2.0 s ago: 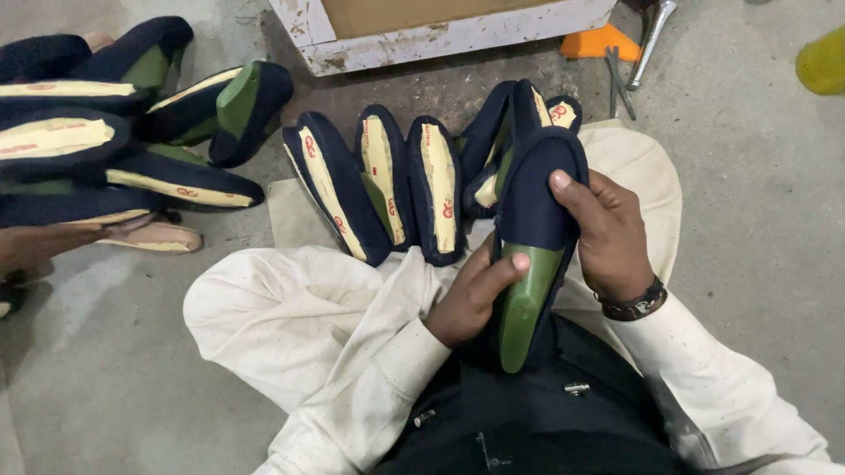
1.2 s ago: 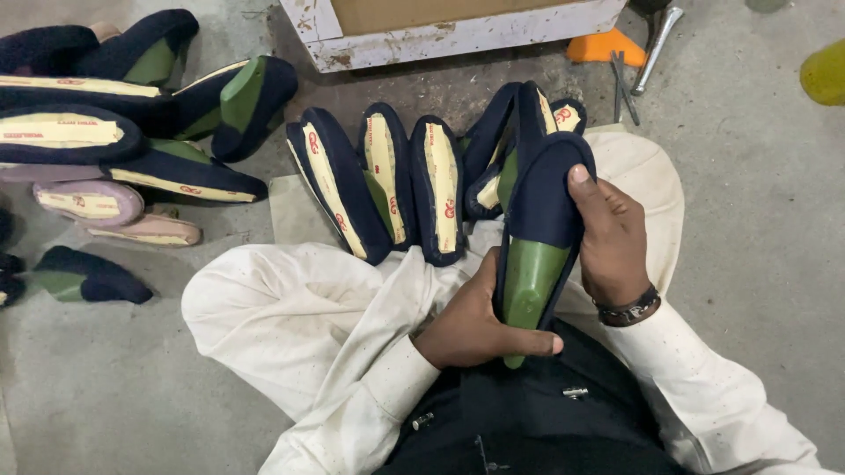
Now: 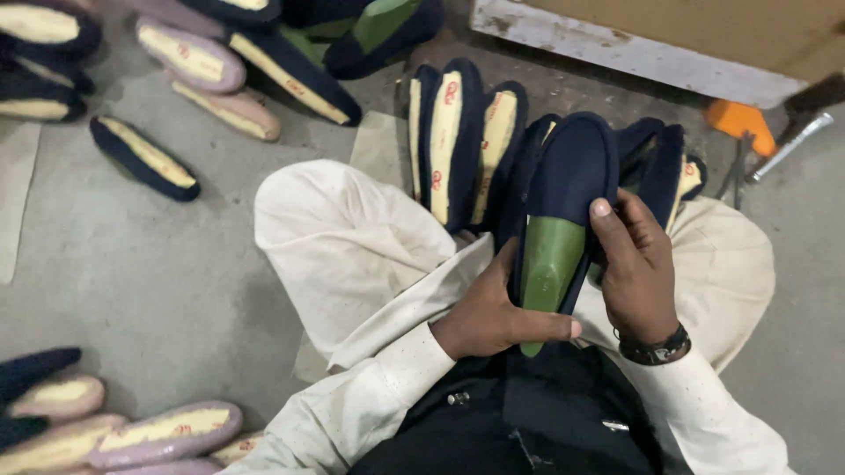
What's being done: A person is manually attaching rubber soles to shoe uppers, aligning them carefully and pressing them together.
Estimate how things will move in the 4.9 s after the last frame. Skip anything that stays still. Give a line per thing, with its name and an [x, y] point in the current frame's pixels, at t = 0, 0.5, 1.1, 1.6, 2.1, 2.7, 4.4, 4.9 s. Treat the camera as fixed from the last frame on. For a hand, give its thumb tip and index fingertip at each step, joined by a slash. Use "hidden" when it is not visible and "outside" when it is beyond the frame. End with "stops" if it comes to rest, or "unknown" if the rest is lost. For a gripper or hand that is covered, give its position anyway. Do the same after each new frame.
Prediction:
navy shoe on green last: [561, 224] [181, 212] [89, 260] [89, 260] [89, 260] [89, 260] hidden hidden
navy shoe upper on last: [145, 158] [145, 158] [145, 158] [169, 151] [237, 153] stops
navy shoe upper on last: [660, 178] [660, 178] [660, 178] [660, 178] [660, 178] [660, 178] [660, 178] [636, 217]
brown rubber sole: hidden hidden hidden hidden hidden hidden [677, 31] [802, 225]
brown board box lid: [726, 29] [726, 29] [726, 29] [726, 29] [726, 29] [726, 29] outside [464, 32]
left hand: [568, 324]/[552, 246] [196, 232]/[198, 215] [131, 226]/[116, 258] [202, 148]/[193, 162] [399, 161]/[405, 160] [610, 143]/[607, 155] [666, 50]/[672, 7] [700, 184]/[626, 142]
right hand: [604, 204]/[593, 187] [478, 253]/[473, 226] [404, 255]/[408, 242] [444, 251]/[446, 241] [481, 228]/[477, 211] [724, 81]/[717, 78] outside [828, 207]/[801, 180]

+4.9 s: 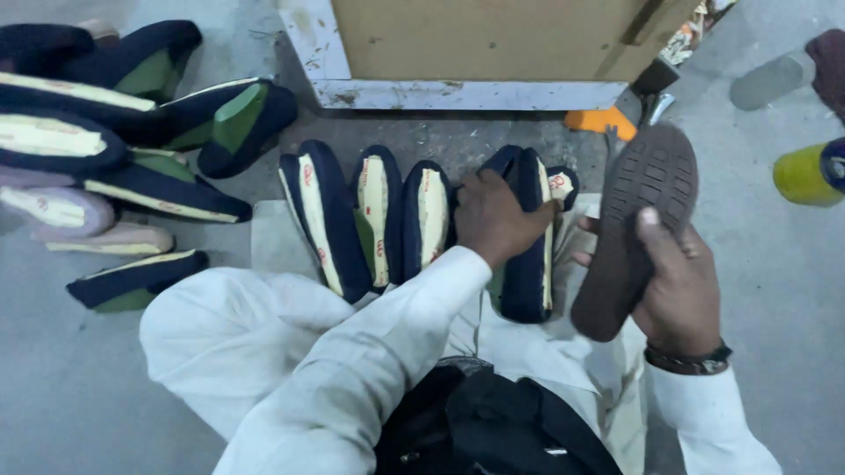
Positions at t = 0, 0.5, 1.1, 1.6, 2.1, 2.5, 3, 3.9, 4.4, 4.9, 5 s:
navy shoe upper on last: [528, 237] [340, 305] [145, 364] [59, 433] [54, 417] [71, 408] [59, 433] [252, 386] [248, 393] [243, 395] [241, 396]
brown rubber sole: [636, 231] [525, 266] [277, 368] [239, 351] [211, 379] [210, 387] [208, 405] [280, 384] [265, 392] stops
left hand: [558, 203]/[490, 177] [321, 249]/[317, 226] [123, 344]/[31, 302] outside/[95, 297] [91, 361]/[103, 305] [96, 354]/[101, 321] [94, 371]/[95, 332] outside/[243, 427] stops
right hand: [645, 214]/[627, 187] [533, 236]/[524, 204] [278, 344]/[265, 304] [242, 341]/[224, 280] [240, 342]/[221, 279] [234, 355]/[213, 295] [232, 369]/[208, 309] [292, 321]/[272, 281] [264, 327]/[253, 294] stops

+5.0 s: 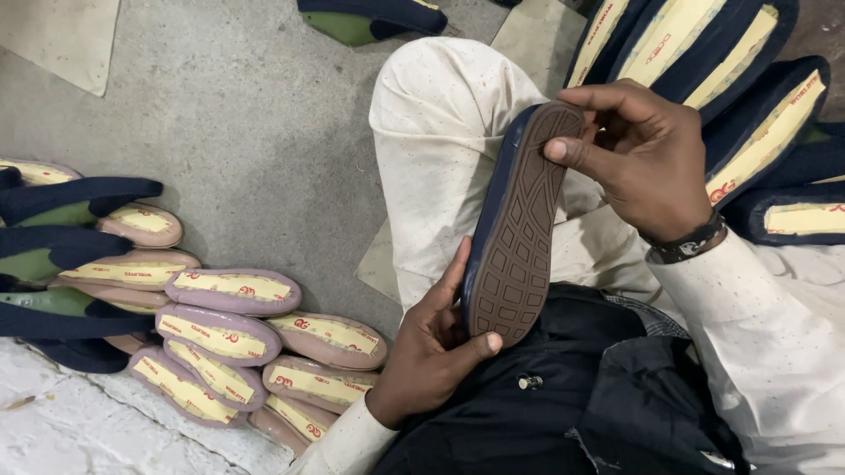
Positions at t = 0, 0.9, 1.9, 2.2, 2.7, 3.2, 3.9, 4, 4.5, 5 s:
navy shoe upper on last: [499, 211] [549, 185] [564, 247] [560, 254] [557, 267] [545, 202] [561, 168] [560, 170] [561, 179] [536, 187]
brown rubber sole: [523, 227] [542, 256] [522, 256] [524, 259] [519, 262] [505, 206] [523, 190] [523, 194] [526, 200] [506, 207]
left hand: [500, 336]/[466, 241] [577, 234]/[543, 120] [495, 92]/[586, 90] [547, 169]/[533, 141] [559, 240]/[529, 179] [528, 224]/[508, 160] [610, 233]/[514, 146] [608, 232]/[513, 150] [582, 211]/[525, 156] [550, 252]/[486, 165]
right hand: [550, 146]/[564, 97] [578, 220]/[585, 225] [570, 131]/[538, 84] [564, 136]/[536, 95] [544, 204]/[531, 107] [589, 161]/[548, 144] [581, 289]/[622, 210] [586, 283]/[608, 212] [551, 325]/[607, 218] [519, 223]/[551, 181]

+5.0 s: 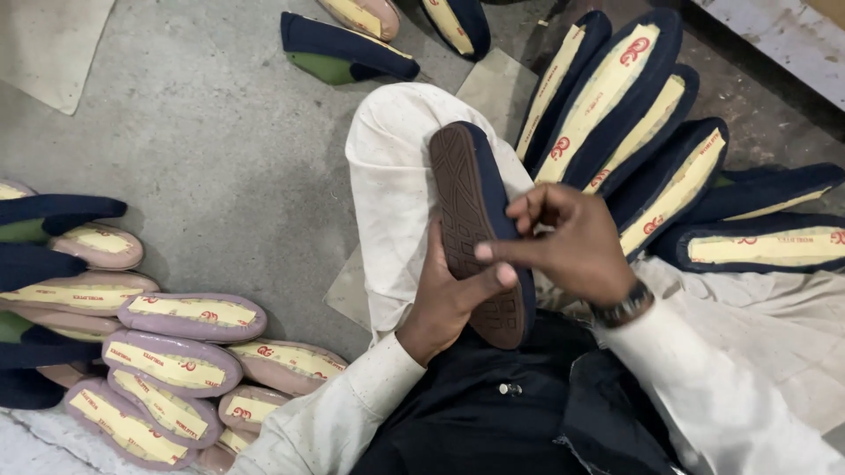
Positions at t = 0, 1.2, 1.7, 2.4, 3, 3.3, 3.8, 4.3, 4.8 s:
navy shoe upper on last: [499, 218] [553, 243] [568, 255] [603, 277] [623, 299] [667, 220] [642, 238] [624, 247] [275, 95]
brown rubber sole: [473, 235] [533, 255] [546, 266] [581, 302] [612, 319] [626, 220] [625, 277] [622, 291] [239, 78]
left hand: [511, 273]/[456, 197] [545, 270]/[531, 185] [565, 272]/[548, 196] [604, 234]/[597, 232] [638, 173]/[611, 213] [634, 60]/[588, 106] [668, 231]/[656, 144] [679, 284]/[656, 202] [143, 131]/[176, 147]
right hand: [485, 249]/[512, 213] [558, 308]/[574, 285] [565, 306]/[585, 253] [580, 258]/[601, 233] [658, 147]/[635, 209] [570, 341]/[618, 236] [720, 232]/[676, 171] [690, 219]/[651, 245] [552, 216]/[547, 195]

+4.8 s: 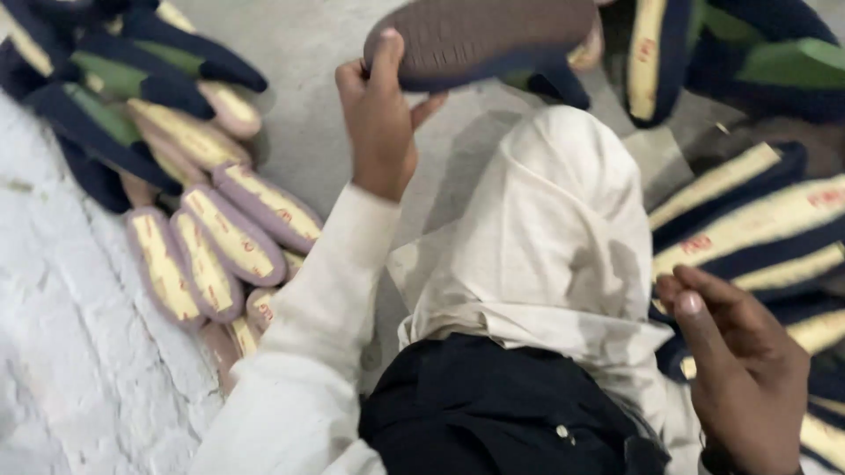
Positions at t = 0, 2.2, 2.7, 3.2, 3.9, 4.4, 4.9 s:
navy shoe upper on last: [822, 335] [822, 335] [822, 335] [822, 335] [794, 327] [749, 245] [683, 208]
brown rubber sole: hidden hidden hidden outside outside [822, 410] [689, 277]
left hand: [387, 33]/[385, 61] outside outside outside [740, 373]/[790, 289] [798, 250]/[807, 199] [735, 154]/[802, 124]

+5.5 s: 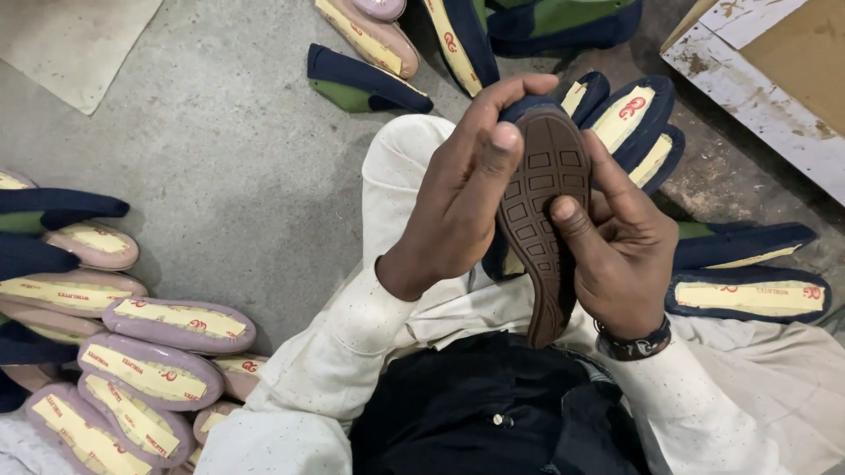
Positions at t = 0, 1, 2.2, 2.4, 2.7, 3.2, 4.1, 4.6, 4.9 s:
navy shoe upper on last: [508, 172] [479, 179] [493, 249] [488, 248] [480, 252] [474, 254] [530, 234] [537, 234] [528, 287]
brown rubber sole: [545, 218] [518, 246] [517, 273] [511, 270] [499, 273] [492, 273] [526, 282] [510, 262] [497, 287]
left hand: [510, 130]/[553, 88] [514, 161]/[520, 145] [491, 366]/[458, 272] [488, 365]/[454, 273] [481, 365]/[450, 274] [477, 362]/[447, 273] [547, 271]/[531, 182] [522, 177]/[540, 135] [517, 207]/[526, 183]
right hand: [558, 205]/[592, 138] [525, 235]/[545, 169] [552, 219]/[574, 181] [544, 219]/[564, 181] [526, 215]/[540, 177] [518, 208]/[522, 173] [546, 267]/[556, 264] [557, 197]/[558, 152] [537, 207]/[527, 165]

